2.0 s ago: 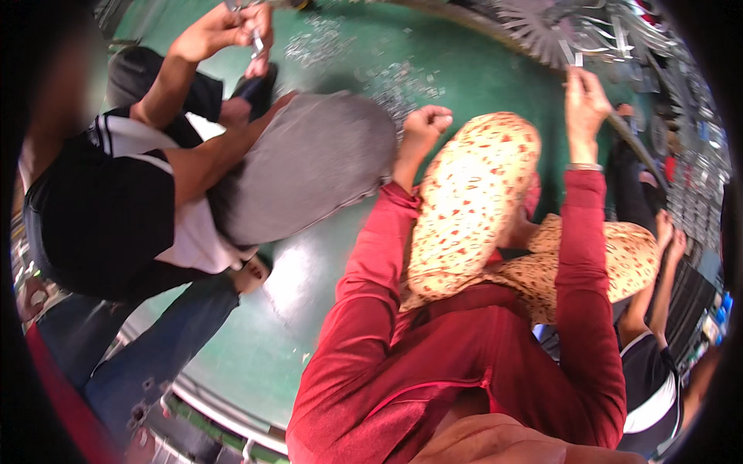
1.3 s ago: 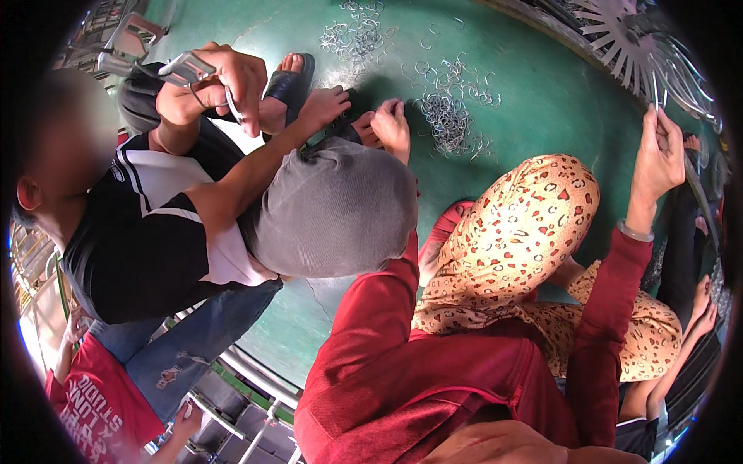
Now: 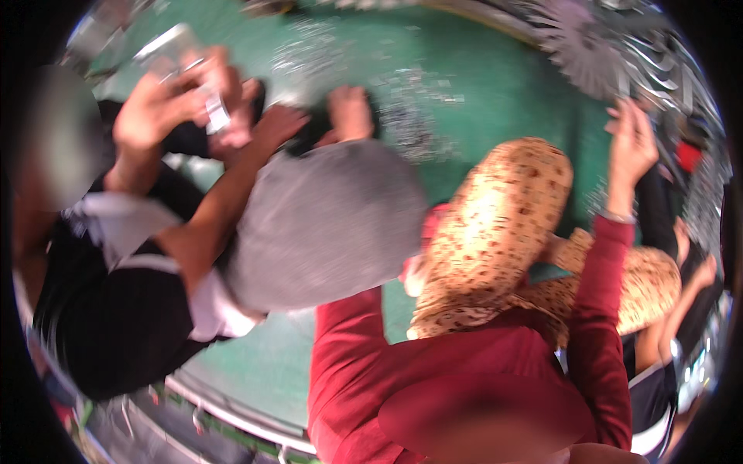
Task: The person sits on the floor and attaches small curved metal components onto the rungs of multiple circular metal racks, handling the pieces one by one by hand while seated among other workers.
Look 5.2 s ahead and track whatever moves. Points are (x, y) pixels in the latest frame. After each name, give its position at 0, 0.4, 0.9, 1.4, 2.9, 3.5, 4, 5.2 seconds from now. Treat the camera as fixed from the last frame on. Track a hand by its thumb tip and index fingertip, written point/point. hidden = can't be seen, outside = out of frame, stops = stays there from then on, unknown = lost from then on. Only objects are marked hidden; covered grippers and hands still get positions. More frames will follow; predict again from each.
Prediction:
curved silver metal component: (625, 86) (623, 88) (609, 69) (608, 76) (596, 63) (600, 52) (591, 49) (604, 63)
small wire hook: hidden (373, 92) (574, 83) (600, 86) (588, 86) hidden hidden hidden
left hand: (359, 101)/(360, 96) (375, 93)/(370, 88) (562, 90)/(565, 87) (592, 87)/(593, 85) (581, 90)/(586, 92) (538, 31)/(545, 40) (545, 39)/(552, 47) (567, 71)/(569, 75)
right hand: (624, 105)/(623, 96) (621, 110)/(622, 98) (619, 94)/(621, 87) (614, 102)/(618, 94) (599, 89)/(597, 99) (591, 74)/(594, 72) (589, 70)/(592, 68) (595, 77)/(594, 79)

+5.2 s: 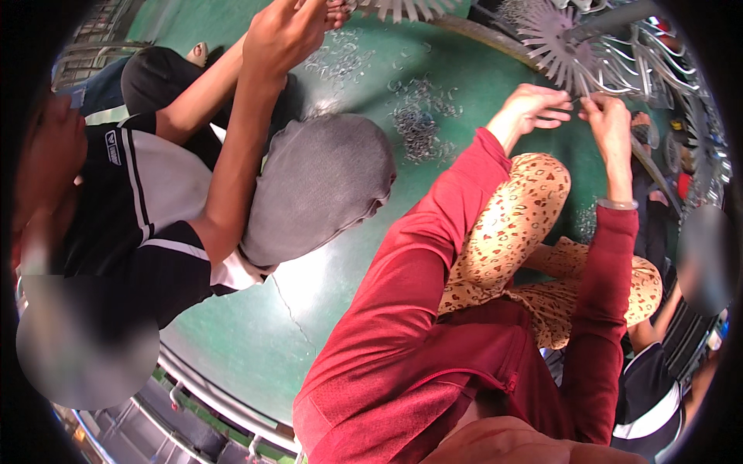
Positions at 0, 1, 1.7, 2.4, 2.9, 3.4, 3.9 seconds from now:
curved silver metal component: (594, 85) (580, 79) hidden hidden hidden hidden hidden
curved silver metal component: hidden hidden (584, 80) (599, 92) (591, 83) (595, 81) (600, 83)
left hand: (562, 91)/(565, 94) (470, 153)/(466, 149) (389, 131)/(383, 132) (345, 98)/(342, 98) (327, 117)/(324, 116) (325, 122)/(322, 120) (326, 100)/(322, 100)
right hand: (585, 97)/(586, 98) (573, 109)/(576, 100) (580, 93)/(581, 87) (594, 105)/(593, 96) (596, 109)/(594, 99) (595, 110)/(593, 98) (601, 107)/(596, 93)

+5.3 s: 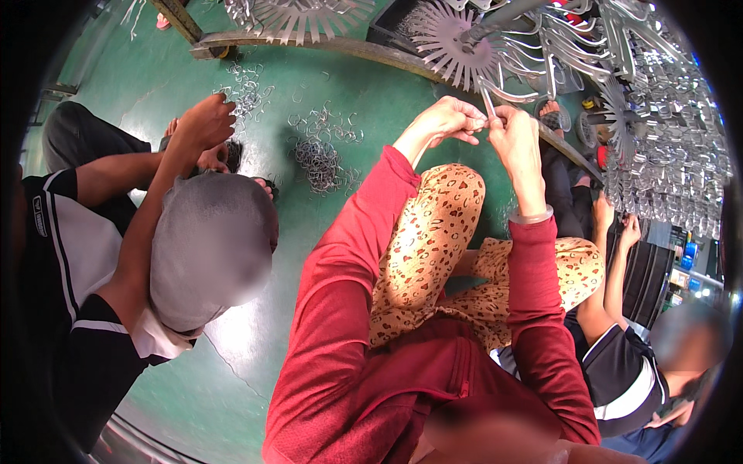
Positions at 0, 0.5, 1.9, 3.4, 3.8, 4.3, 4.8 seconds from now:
curved silver metal component: (489, 97) (492, 80) (505, 78) (523, 81) (524, 79) (511, 77) (482, 79)
small wire hook: (486, 121) (486, 100) hidden hidden hidden hidden hidden
left hand: (483, 121)/(485, 122) (461, 73)/(464, 78) (472, 87)/(472, 88) (443, 80)/(444, 78) (448, 80)/(449, 78) (441, 78)/(444, 77) (449, 81)/(447, 81)
right hand: (496, 119)/(494, 116) (491, 99)/(495, 100) (493, 95)/(501, 91) (492, 88)/(498, 76) (493, 90)/(494, 73) (493, 86)/(493, 73) (495, 97)/(498, 87)

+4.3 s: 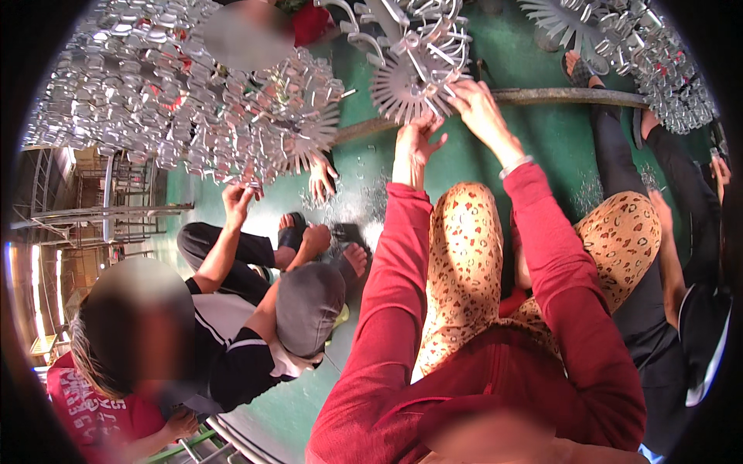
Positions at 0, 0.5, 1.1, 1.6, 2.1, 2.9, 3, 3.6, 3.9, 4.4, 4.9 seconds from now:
curved silver metal component: (443, 86) (439, 101) (427, 101) (432, 104) (426, 103) (418, 106) (418, 106) (418, 106) (418, 106) hidden hidden
curved silver metal component: hidden (465, 88) (463, 85) (465, 88) (465, 90) (466, 101) (463, 106) (468, 101) (465, 100) (477, 96) (481, 93)
small wire hook: hidden hidden hidden hidden hidden (479, 123) (481, 123) (467, 139) (445, 147) (442, 189) hidden
left hand: (427, 116)/(431, 112) (431, 116)/(432, 115) (439, 107)/(448, 106) (442, 108)/(451, 106) (433, 107)/(444, 105) (470, 129)/(480, 126) (474, 129)/(480, 127) (464, 145)/(467, 145) (442, 160)/(447, 156) (441, 198)/(444, 196) (415, 214)/(406, 212)
right hand: (455, 97)/(451, 85) (464, 105)/(467, 92) (467, 102)/(473, 102) (474, 103)/(480, 102) (474, 104)/(481, 105) (480, 117)/(482, 114) (479, 118)/(479, 110) (481, 111)/(481, 106) (480, 111)/(483, 106) (485, 105)/(489, 97) (492, 107)/(498, 98)

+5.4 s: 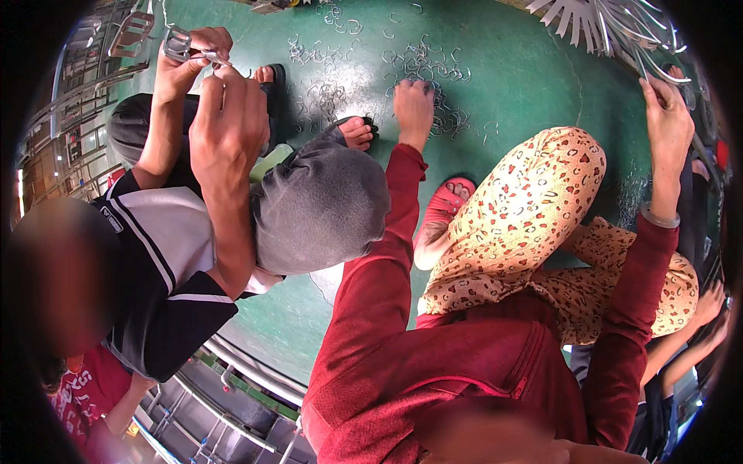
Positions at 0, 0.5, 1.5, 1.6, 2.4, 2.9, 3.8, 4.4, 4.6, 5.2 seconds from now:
curved silver metal component: (647, 64) (648, 68) (647, 67) (649, 68) (647, 67) (643, 66) (632, 71) (626, 76) (625, 77) (630, 71)
small wire hook: hidden hidden hidden hidden hidden (455, 74) (632, 99) stops
left hand: (433, 94)/(425, 86) (440, 74)/(436, 74) (420, 82)/(413, 80) (421, 77)/(415, 75) (421, 78)/(414, 77) (453, 75)/(453, 73) (624, 94)/(626, 92) (626, 102)/(630, 101) (624, 102)/(626, 102) (618, 97)/(618, 95)
right hand: (646, 81)/(651, 76) (648, 83)/(653, 80) (648, 83)/(653, 79) (649, 85)/(653, 80) (649, 85)/(654, 80) (651, 87)/(652, 78) (643, 103)/(640, 89) (643, 111)/(640, 98) (641, 113)/(638, 102) (636, 101)/(639, 101)

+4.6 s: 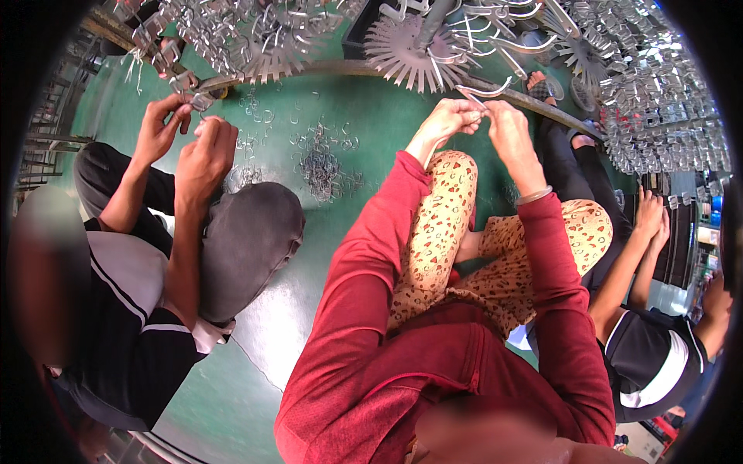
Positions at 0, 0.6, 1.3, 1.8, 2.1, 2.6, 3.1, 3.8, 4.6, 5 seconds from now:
curved silver metal component: (474, 95) (480, 90) (460, 53) (465, 57) (463, 62) (461, 61) (459, 66) (472, 75) hidden hidden
left hand: (480, 115)/(483, 115) (476, 115)/(478, 113) (431, 78)/(436, 77) (431, 77)/(439, 77) (432, 78)/(441, 78) (435, 79)/(443, 78) (435, 80)/(442, 80) (426, 90)/(428, 87) (412, 145)/(403, 147) (440, 174)/(431, 141)
right hand: (493, 115)/(489, 108) (488, 109)/(493, 109) (465, 68)/(470, 68) (467, 74)/(470, 70) (468, 76)/(469, 71) (468, 75)/(468, 70) (466, 79)/(469, 74) (479, 96)/(478, 86) (597, 160)/(596, 150) (517, 177)/(505, 169)

